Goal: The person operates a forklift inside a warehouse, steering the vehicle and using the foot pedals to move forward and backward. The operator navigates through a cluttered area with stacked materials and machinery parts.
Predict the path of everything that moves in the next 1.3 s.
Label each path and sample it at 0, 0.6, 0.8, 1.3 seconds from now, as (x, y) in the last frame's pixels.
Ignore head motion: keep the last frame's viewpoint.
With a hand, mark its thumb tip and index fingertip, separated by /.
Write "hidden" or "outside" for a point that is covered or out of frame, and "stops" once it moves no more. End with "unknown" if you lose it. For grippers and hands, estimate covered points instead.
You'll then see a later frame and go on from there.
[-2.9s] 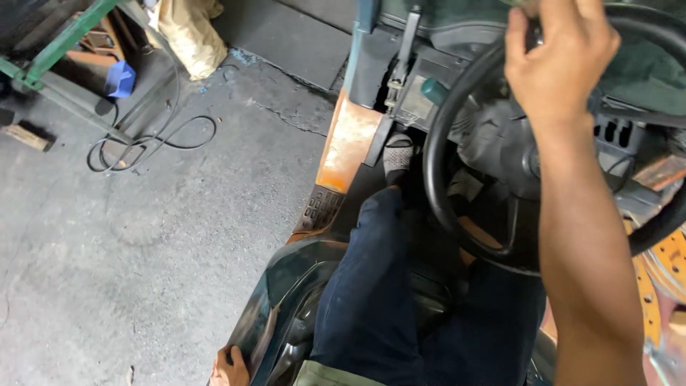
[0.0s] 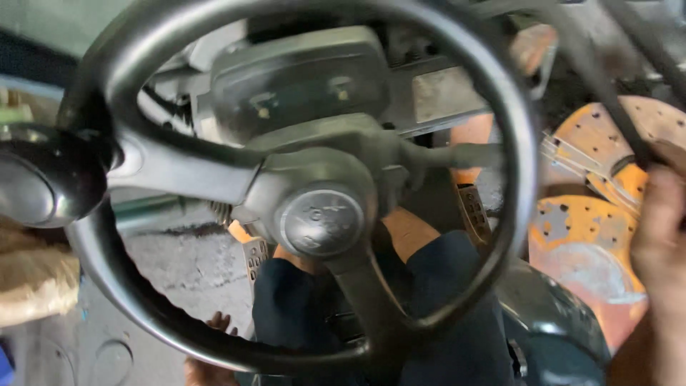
black steering wheel with knob: (316, 204) (323, 184) (328, 188) (305, 264)
black hydraulic control lever: hidden (573, 86) (572, 78) (590, 94)
left hand: (188, 344)/(203, 321) (196, 301)/(114, 271) (200, 314)/(121, 279) (161, 317)/(77, 270)

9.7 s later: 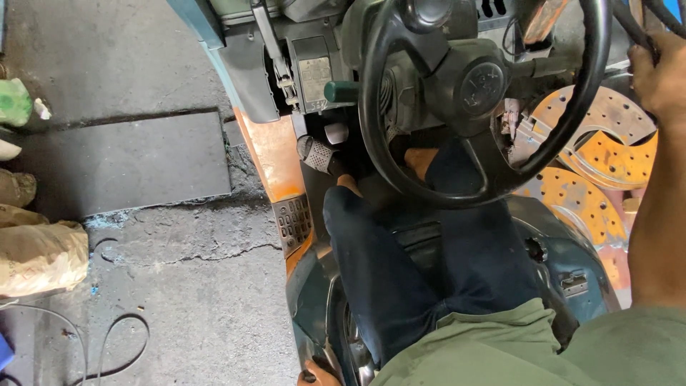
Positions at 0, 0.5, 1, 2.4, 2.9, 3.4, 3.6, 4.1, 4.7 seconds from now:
black steering wheel with knob: (482, 84) (482, 84) (482, 84) (482, 84) (482, 84) (482, 84) (482, 84) (482, 84) (470, 95)
black hydraulic control lever: (630, 26) (623, 25) (609, 20) hidden hidden (563, 33) (557, 53) (562, 66) (564, 61)
black hydraulic control lever: (665, 16) (654, 17) (641, 12) hidden hidden hidden (658, 15) stops
right hand: (637, 56)/(637, 60) (632, 61)/(630, 60) (621, 52)/(623, 50) unknown

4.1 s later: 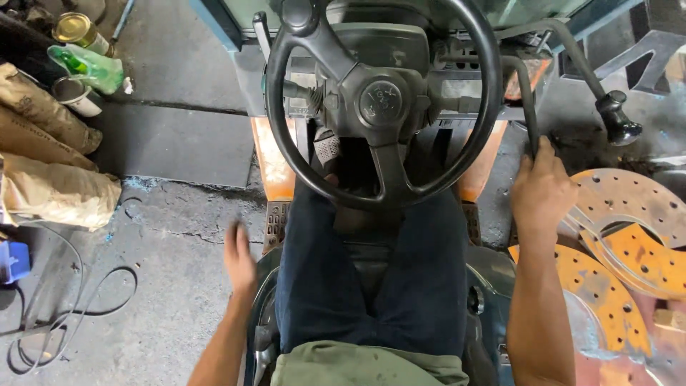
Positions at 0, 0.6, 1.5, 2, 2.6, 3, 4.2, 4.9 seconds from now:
left hand: (240, 231)/(235, 217) (293, 104)/(268, 68) (292, 83)/(261, 58) (292, 86)/(268, 70) (292, 89)/(269, 78) (294, 92)/(273, 80) (291, 98)/(276, 86) (293, 104)/(245, 62)

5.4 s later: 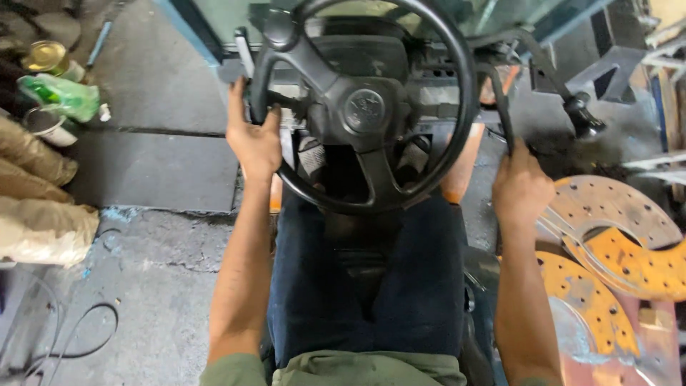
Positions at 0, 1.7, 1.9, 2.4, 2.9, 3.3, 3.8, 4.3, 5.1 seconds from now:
black steering wheel with knob: (364, 105) hidden (353, 116) (354, 107) (361, 96) (364, 102) (361, 101) (354, 107) (361, 92)
black hydraulic control lever: (502, 107) (520, 88) (519, 87) (523, 81) (530, 78) (537, 85) (537, 83) (537, 91) (547, 80)
black hydraulic control lever: (549, 70) (544, 79) (546, 79) (548, 75) (555, 71) (563, 79) (564, 77) (565, 85) (577, 75)
right hand: (506, 157)/(518, 140) (532, 124)/(543, 118) (533, 127)/(540, 118) (542, 138)/(546, 120) (551, 141)/(554, 127) (553, 143)/(558, 125) (549, 140)/(555, 121) (549, 134)/(556, 116) (555, 138)/(561, 119)

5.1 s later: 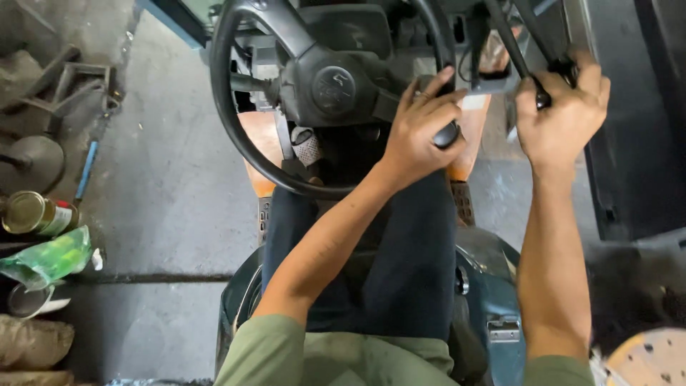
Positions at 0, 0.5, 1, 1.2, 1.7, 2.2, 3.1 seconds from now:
black steering wheel with knob: (332, 86) (335, 90) (338, 82) (342, 91) (340, 97) (341, 88) (349, 94)
black hydraulic control lever: (510, 45) (509, 54) (511, 65) (505, 64) (507, 69) (510, 60) (512, 77)
black hydraulic control lever: (538, 34) (537, 45) (535, 54) (528, 54) (535, 59) (532, 49) (538, 69)
left hand: (459, 131)/(455, 121) (458, 134)/(453, 123) (459, 132)/(452, 117) (459, 136)/(455, 115) (456, 141)/(450, 130) (357, 192)/(352, 187) (370, 189)/(365, 188)
right hand: (533, 99)/(534, 80) (530, 101)/(536, 86) (530, 110)/(535, 93) (530, 108)/(534, 95) (527, 108)/(530, 95) (536, 119)/(536, 106) (523, 110)/(526, 99)

